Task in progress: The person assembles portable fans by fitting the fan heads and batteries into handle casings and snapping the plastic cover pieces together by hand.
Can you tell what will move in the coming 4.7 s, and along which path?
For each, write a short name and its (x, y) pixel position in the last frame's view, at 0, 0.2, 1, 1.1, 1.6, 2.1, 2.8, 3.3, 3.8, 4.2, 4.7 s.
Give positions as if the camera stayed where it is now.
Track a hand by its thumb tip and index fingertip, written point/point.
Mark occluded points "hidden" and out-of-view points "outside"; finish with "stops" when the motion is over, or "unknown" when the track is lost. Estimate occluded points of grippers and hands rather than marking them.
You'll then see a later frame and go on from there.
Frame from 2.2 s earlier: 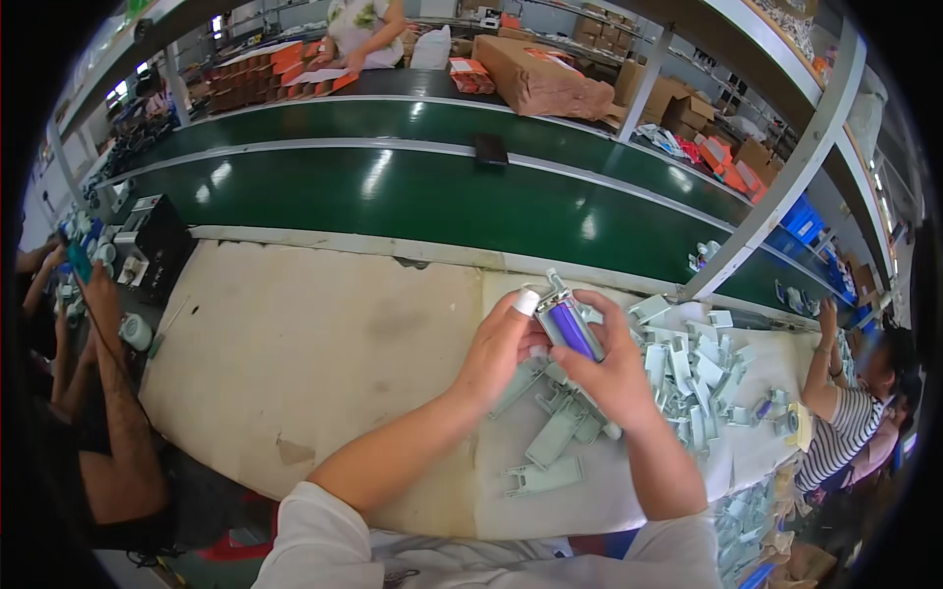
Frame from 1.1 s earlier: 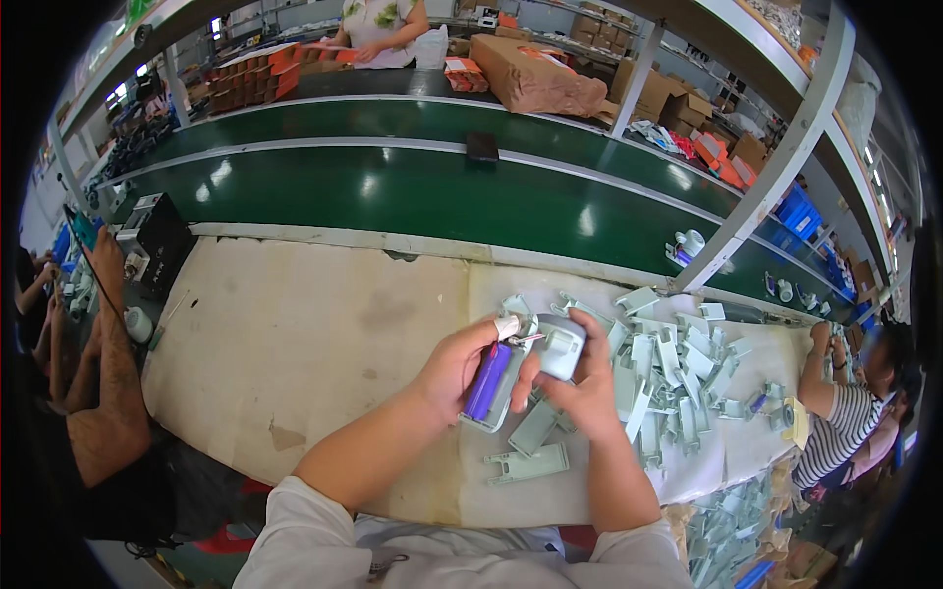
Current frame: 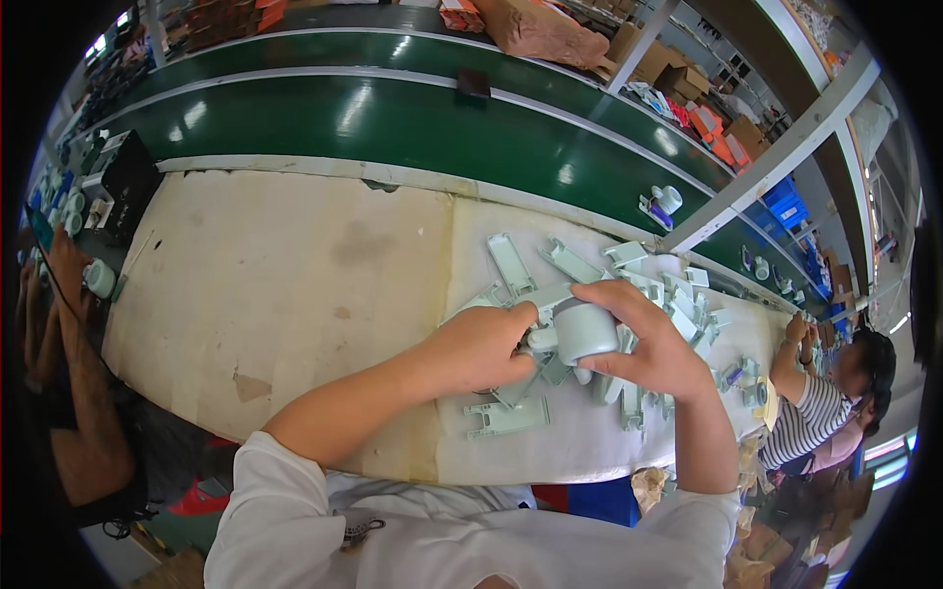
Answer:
mint portable fan with purple battery: (548, 337) (551, 336) (457, 215) (436, 197) (430, 185) (444, 197) (481, 246) (475, 237) (481, 211) (480, 235) (483, 237)
mint plastic handle cover: (514, 389) (514, 389) (519, 359) (520, 356) (522, 342) (446, 388) (525, 282) (528, 285) (517, 261) (499, 271) (495, 274)
left hand: (526, 360)/(521, 338) (526, 358)/(519, 334) (456, 195)/(481, 194) (436, 175)/(457, 163) (450, 182)/(464, 159) (455, 201)/(468, 181) (491, 251)/(493, 229) (480, 247)/(482, 210) (476, 232)/(480, 197) (463, 231)/(480, 230) (459, 231)/(474, 228)
right hand: (590, 365)/(585, 288) (587, 362)/(574, 287) (495, 376)/(496, 310) (491, 370)/(498, 309) (524, 358)/(529, 323) (460, 406)/(431, 372) (511, 297)/(525, 243) (533, 308)/(535, 318) (520, 287)/(527, 303) (495, 303)/(519, 313) (495, 303)/(507, 304)

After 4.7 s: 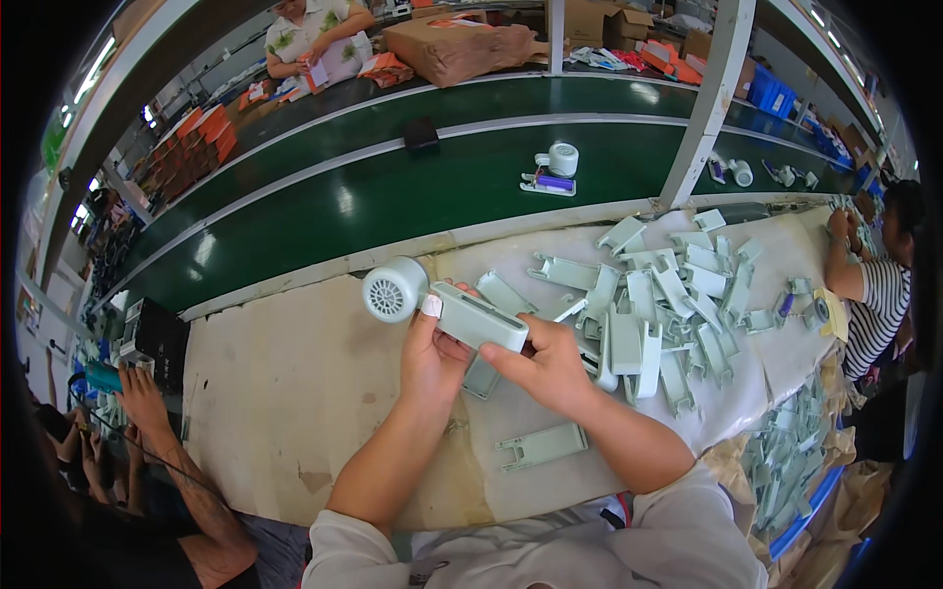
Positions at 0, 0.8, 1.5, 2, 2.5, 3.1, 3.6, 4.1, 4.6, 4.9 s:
mint portable fan with purple battery: (435, 303) (264, 331) (249, 361) (249, 361) (249, 361) hidden hidden hidden hidden hidden
mint portable fan with purple battery: (553, 171) (553, 171) (435, 200) (371, 372) (419, 375) (465, 358) (479, 379) (493, 386) (342, 352) (348, 346)
mint plastic handle cover: (479, 321) (340, 362) (252, 385) (252, 385) hidden hidden hidden hidden hidden hidden
mint plastic handle cover: (544, 445) (544, 445) (544, 445) (544, 445) (544, 445) (544, 445) (544, 445) (544, 445) (533, 439) (538, 416)
left hand: (429, 297)/(447, 285) (265, 355)/(244, 327) (426, 261)/(457, 269) (416, 300)/(448, 298) (446, 315)/(468, 313) (497, 355)/(497, 344) (508, 388)/(505, 364) (525, 398)/(518, 377) (412, 282)/(440, 278) (427, 295)/(444, 274)
right hand: (484, 351)/(502, 344) (544, 231)/(545, 216) (494, 199)/(500, 203) (508, 356)/(496, 289) (533, 368)/(515, 316) (562, 322)/(546, 297) (555, 387)/(533, 320) (554, 383)/(532, 327) (555, 465)/(524, 430) (547, 430)/(528, 394)

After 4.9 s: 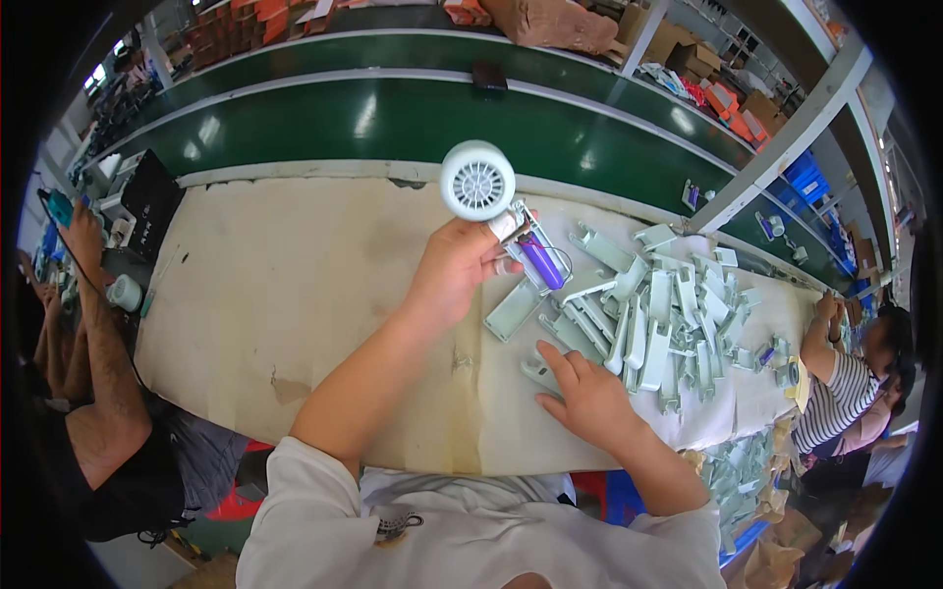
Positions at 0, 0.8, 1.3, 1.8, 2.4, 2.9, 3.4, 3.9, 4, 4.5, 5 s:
mint portable fan with purple battery: (507, 221) (543, 246) (540, 243) (564, 259) (540, 248) (538, 252) (531, 244) (492, 204) (482, 203) (464, 194) (501, 224)
mint plastic handle cover: (545, 375) (567, 276) (552, 275) (555, 288) (682, 337) (702, 351) hidden hidden hidden hidden hidden
mint plastic handle cover: (513, 309) (513, 309) (513, 309) (513, 309) (513, 309) (513, 309) (513, 309) (524, 301) (525, 301) (491, 363) (532, 314)
left hand: (501, 219)/(516, 206) (530, 264)/(528, 237) (509, 249)/(503, 213) (523, 265)/(518, 238) (477, 226)/(496, 223) (474, 227)/(490, 223) (479, 230)/(485, 221) (464, 198)/(470, 187) (461, 198)/(465, 188) (466, 184)/(473, 176) (492, 223)/(498, 212)
right hand: (550, 392)/(546, 351) (554, 286)/(565, 247) (554, 300)/(562, 267) (550, 315)/(577, 262) (702, 332)/(668, 296) (703, 353)/(695, 342) (736, 317)/(728, 306) (525, 335)/(489, 310) (517, 339)/(479, 313) (533, 397)/(535, 372) (537, 346)/(549, 299)

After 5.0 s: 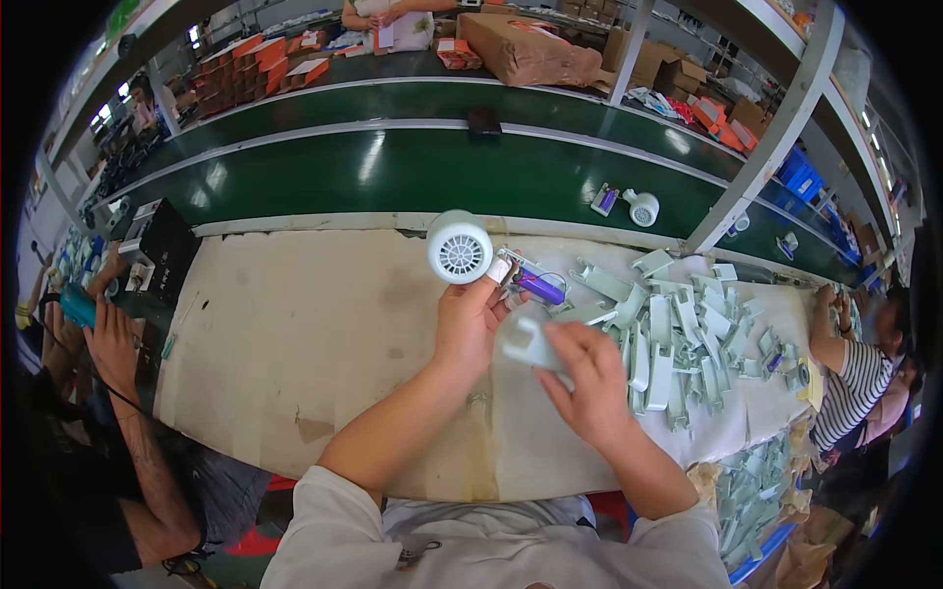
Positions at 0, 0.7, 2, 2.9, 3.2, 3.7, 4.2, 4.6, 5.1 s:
mint portable fan with purple battery: (498, 267) (511, 269) (261, 289) (233, 309) (233, 309) hidden hidden hidden hidden
mint portable fan with purple battery: (625, 203) (625, 203) (593, 198) (549, 314) (541, 328) (548, 328) (542, 341) (551, 324) (498, 246)
mint plastic handle cover: (532, 343) (549, 295) hidden (217, 326) hidden hidden hidden hidden hidden
left hand: (495, 264)/(500, 253) (506, 274)/(507, 253) (252, 312)/(243, 268) (491, 281)/(543, 306) (520, 324)/(526, 325) (526, 353)/(521, 332) (523, 370)/(517, 346) (539, 344)/(539, 335) (492, 242)/(504, 244)
right hand: (544, 374)/(550, 329) (545, 320)/(571, 270) (605, 216)/(620, 184) (600, 307)/(582, 282) (599, 323)/(581, 296) (603, 325)/(578, 305) (577, 362)/(556, 309) (595, 317)/(581, 287) (540, 293)/(550, 258)

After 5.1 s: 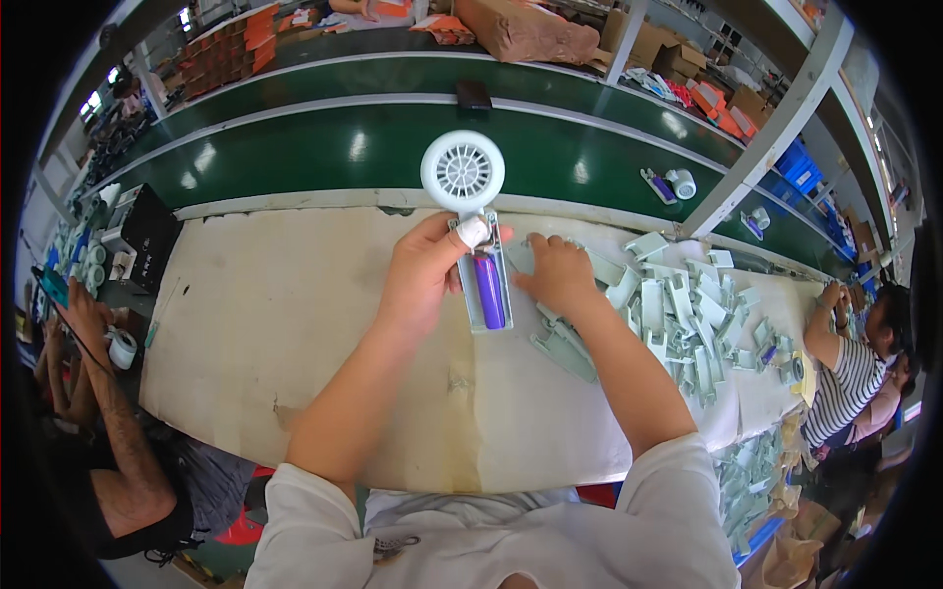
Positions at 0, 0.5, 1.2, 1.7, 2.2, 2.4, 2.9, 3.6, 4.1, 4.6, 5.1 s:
mint portable fan with purple battery: (476, 228) (434, 220) (472, 262) (461, 265) (461, 266) (467, 269) (481, 269) (485, 274) (486, 273) (489, 276) (473, 264)
mint plastic handle cover: (522, 258) (493, 376) (512, 286) (505, 290) (489, 294) (492, 293) (502, 296) (505, 297) (510, 293) (521, 302) (520, 301)
left hand: (470, 223)/(484, 225) (439, 220)/(450, 203) (470, 266)/(479, 244) (467, 273)/(458, 239) (452, 263)/(459, 241) (455, 264)/(459, 245) (467, 264)/(474, 248) (472, 269)/(478, 252) (480, 273)/(479, 250) (492, 280)/(483, 252) (470, 268)/(468, 240)
right hand: (524, 276)/(535, 240) (517, 398)/(518, 375) (524, 321)/(532, 269) (517, 314)/(527, 279) (493, 318)/(500, 305) (499, 316)/(526, 279) (491, 324)/(525, 275) (498, 324)/(530, 277) (502, 324)/(531, 277) (506, 325)/(540, 278) (522, 322)/(517, 322)

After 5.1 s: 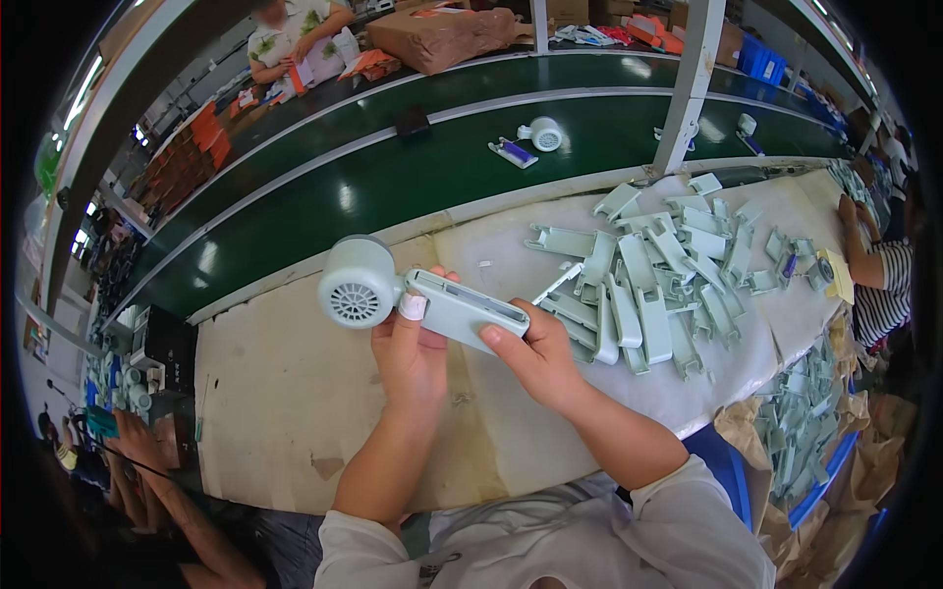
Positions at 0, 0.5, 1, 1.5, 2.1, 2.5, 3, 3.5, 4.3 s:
mint portable fan with purple battery: (410, 296) (400, 289) (246, 359) (246, 363) (246, 363) hidden hidden hidden hidden
mint portable fan with purple battery: (529, 143) (529, 143) (529, 143) (529, 143) (491, 155) (489, 213) (505, 345) (515, 343) (541, 412)
mint plastic handle cover: (469, 314) (427, 326) (317, 363) (247, 387) hidden hidden hidden hidden hidden
left hand: (413, 299)/(409, 273) (397, 289)/(400, 273) (262, 360)/(242, 332) (464, 305)/(466, 281) (473, 294)/(474, 277) (403, 253)/(425, 246) (478, 325)/(504, 318) (515, 372)/(509, 350) (546, 436)/(539, 418)
right hand: (482, 331)/(489, 329) (476, 374)/(492, 341) (673, 579)/outside (684, 530)/(679, 536) (516, 162)/(503, 124) (525, 191)/(487, 167) (579, 301)/(539, 278) (580, 313)/(537, 312) (588, 421)/(546, 373)

